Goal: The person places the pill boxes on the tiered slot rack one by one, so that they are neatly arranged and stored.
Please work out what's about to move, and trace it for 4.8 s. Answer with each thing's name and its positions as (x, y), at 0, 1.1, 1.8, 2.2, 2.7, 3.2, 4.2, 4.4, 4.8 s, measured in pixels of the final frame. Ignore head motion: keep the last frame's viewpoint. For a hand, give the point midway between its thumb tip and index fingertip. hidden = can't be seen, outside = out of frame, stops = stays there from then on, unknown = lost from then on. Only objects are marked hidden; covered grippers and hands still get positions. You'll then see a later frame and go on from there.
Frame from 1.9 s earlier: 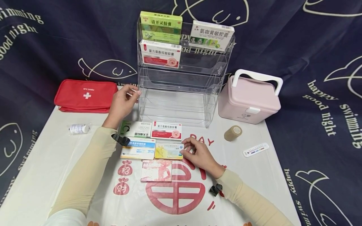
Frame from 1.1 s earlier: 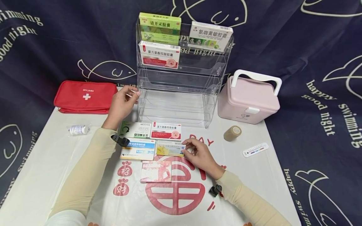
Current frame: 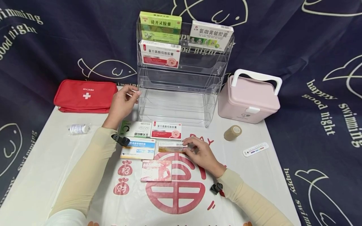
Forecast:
yellow and white pill box: (172, 147) (201, 65) (206, 54) (205, 59) (205, 59) (204, 60) stops
right hand: (186, 149) (220, 63) (224, 47) (222, 52) (222, 53) (223, 54) (219, 58) (218, 58) (210, 91)

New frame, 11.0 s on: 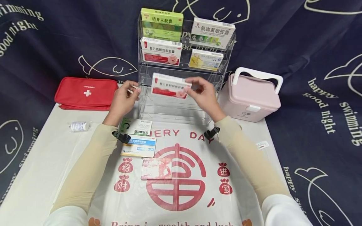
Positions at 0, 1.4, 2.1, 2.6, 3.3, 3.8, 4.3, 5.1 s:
white pill box with red stripe: (170, 86) (159, 74) stops
right hand: (189, 85) (175, 71) (174, 72) (175, 73) (183, 130) (175, 162) (171, 164) (173, 162)

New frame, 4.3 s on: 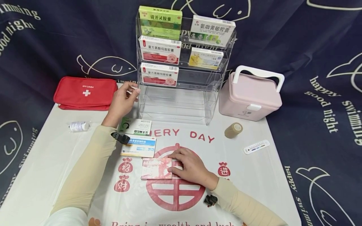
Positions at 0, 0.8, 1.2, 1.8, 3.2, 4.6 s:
small red pill box: (157, 168) (158, 164) (157, 165) (157, 162) (166, 143) (205, 71)
right hand: (171, 164) (173, 162) (172, 163) (173, 162) (182, 142) (221, 66)

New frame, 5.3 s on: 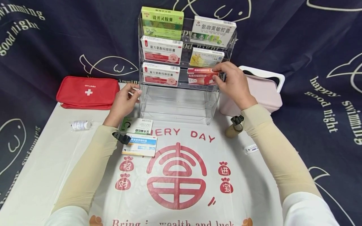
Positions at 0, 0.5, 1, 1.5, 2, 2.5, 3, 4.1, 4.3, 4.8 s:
blue and white pill box: (140, 146) (140, 146) (140, 146) (140, 146) (140, 146) (139, 145) (140, 144) (151, 138) stops
right hand: (218, 72) (219, 74) (220, 75) (212, 83) (173, 127) (157, 142) (155, 142) (166, 137) stops

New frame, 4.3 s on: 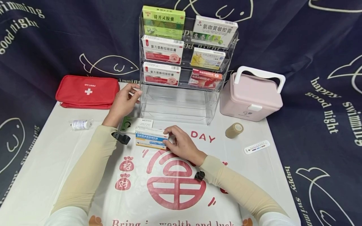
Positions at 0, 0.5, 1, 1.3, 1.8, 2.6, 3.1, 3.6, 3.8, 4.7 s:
blue and white pill box: (152, 138) (153, 137) (154, 136) (154, 136) (158, 125) (161, 86) (160, 86) (157, 90) (157, 91) (158, 93)
right hand: (167, 138) (169, 139) (168, 137) (168, 136) (174, 124) (178, 84) (176, 84) (172, 88) (173, 89) (172, 91)

